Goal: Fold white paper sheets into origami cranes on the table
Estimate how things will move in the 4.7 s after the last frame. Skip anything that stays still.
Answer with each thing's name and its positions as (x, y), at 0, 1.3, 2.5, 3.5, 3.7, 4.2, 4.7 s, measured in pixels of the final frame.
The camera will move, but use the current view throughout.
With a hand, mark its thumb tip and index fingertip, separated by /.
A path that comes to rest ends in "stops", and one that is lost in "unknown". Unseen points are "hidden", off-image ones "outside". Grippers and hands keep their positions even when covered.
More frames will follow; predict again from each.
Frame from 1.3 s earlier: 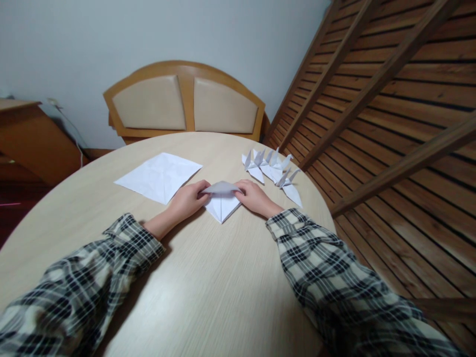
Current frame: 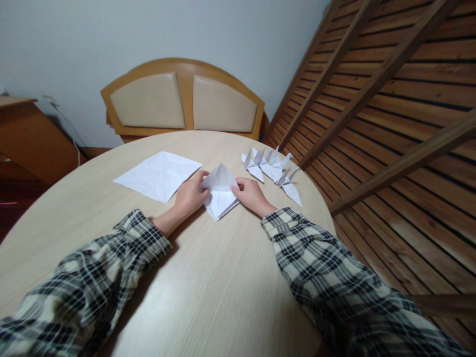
left hand: (205, 191)/(210, 175) (216, 185)/(217, 187) (215, 195)/(213, 190) (213, 188)/(209, 193) stops
right hand: (232, 187)/(229, 191) (234, 186)/(230, 186) (231, 188)/(229, 190) (234, 176)/(234, 190) (236, 179)/(232, 188) (234, 194)/(225, 189) (232, 193)/(225, 188)

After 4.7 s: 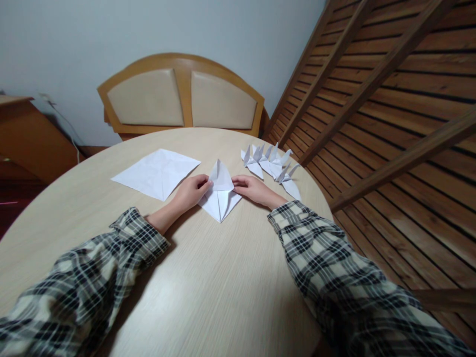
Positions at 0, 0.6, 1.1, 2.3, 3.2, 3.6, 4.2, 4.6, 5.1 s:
partly folded white origami paper: (220, 193) (219, 193) (219, 194) (218, 196) (222, 207) (221, 212) stops
left hand: (212, 184)/(209, 190) (213, 184)/(208, 190) (214, 184)/(208, 191) (213, 186)/(207, 190) (218, 186)/(216, 193) (220, 189)/(214, 198) (221, 191)/(214, 199) (221, 191)/(215, 199) (223, 195)/(220, 199)
right hand: (232, 190)/(225, 185) (229, 189)/(225, 183) (229, 188)/(226, 183) (225, 192)/(227, 186) (223, 189)/(232, 194) (223, 186)/(233, 194) (224, 183)/(231, 191) (227, 176)/(224, 181) (234, 171)/(231, 177)

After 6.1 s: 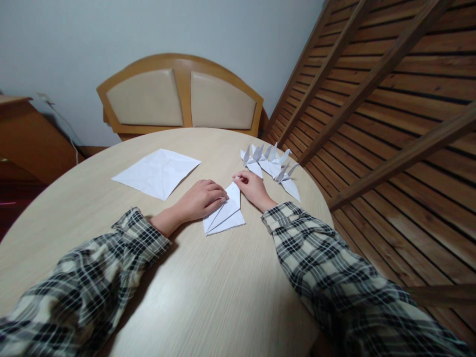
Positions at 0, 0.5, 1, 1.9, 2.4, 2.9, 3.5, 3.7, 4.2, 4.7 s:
partly folded white origami paper: (225, 210) (230, 208) (224, 194) (218, 184) (220, 182) (223, 183) (223, 187) (221, 192) (223, 197) (224, 199)
left hand: (226, 201)/(229, 201) (236, 220)/(226, 205) (218, 205)/(219, 207) (214, 182)/(219, 176) (217, 179)/(226, 177) (212, 176)/(214, 171) (211, 185)/(211, 170) (207, 186)/(210, 174) (221, 196)/(221, 194) (221, 198)/(222, 195)
right hand: (235, 180)/(233, 180) (237, 181)/(234, 181) (244, 180)/(239, 175) (232, 174)/(228, 176) (230, 178)/(231, 167) (231, 178)/(232, 168) (230, 180)/(228, 172) (228, 184)/(226, 176) (227, 188)/(223, 180) (232, 184)/(225, 182)

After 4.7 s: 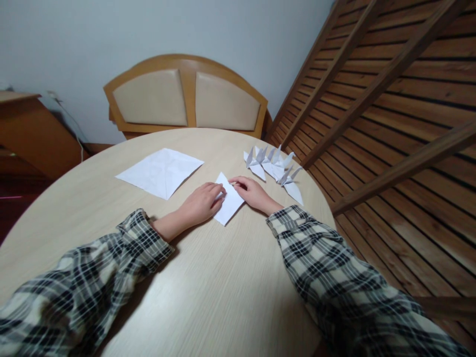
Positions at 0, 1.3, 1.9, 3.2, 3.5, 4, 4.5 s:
left hand: (224, 200)/(225, 196) (230, 207)/(226, 195) (228, 220)/(229, 193) (232, 218)/(228, 194) (230, 220)/(230, 189) stops
right hand: (235, 186)/(227, 183) (240, 192)/(233, 193) stops

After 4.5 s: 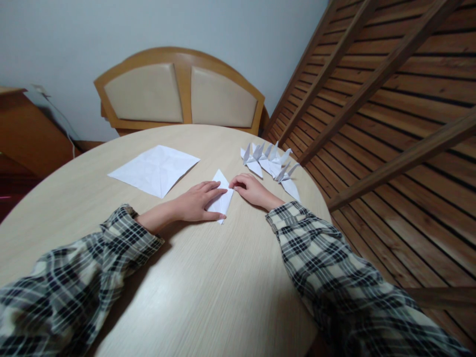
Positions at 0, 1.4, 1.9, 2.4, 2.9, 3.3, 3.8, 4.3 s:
left hand: (223, 218)/(226, 192) (211, 180)/(208, 183) (201, 172)/(206, 182) (203, 194)/(215, 194) (209, 195)/(213, 200) (209, 191)/(212, 196) (216, 193)/(210, 194) (215, 193)/(209, 194)
right hand: (236, 187)/(230, 190) (226, 194)/(225, 193) stops

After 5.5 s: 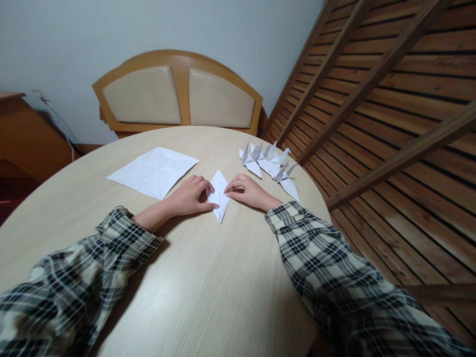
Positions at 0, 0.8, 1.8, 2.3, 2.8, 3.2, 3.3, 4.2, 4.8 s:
left hand: (218, 207)/(213, 194) (215, 197)/(212, 194) (206, 190)/(213, 193) (207, 189)/(213, 193) (207, 190)/(212, 193) (207, 189)/(210, 192) (207, 188)/(209, 192) (219, 209)/(214, 203) (215, 213)/(217, 203)
right hand: (227, 194)/(224, 193) (227, 195)/(225, 193) (226, 194)/(223, 192) (228, 181)/(231, 194) (226, 193)/(230, 195) stops

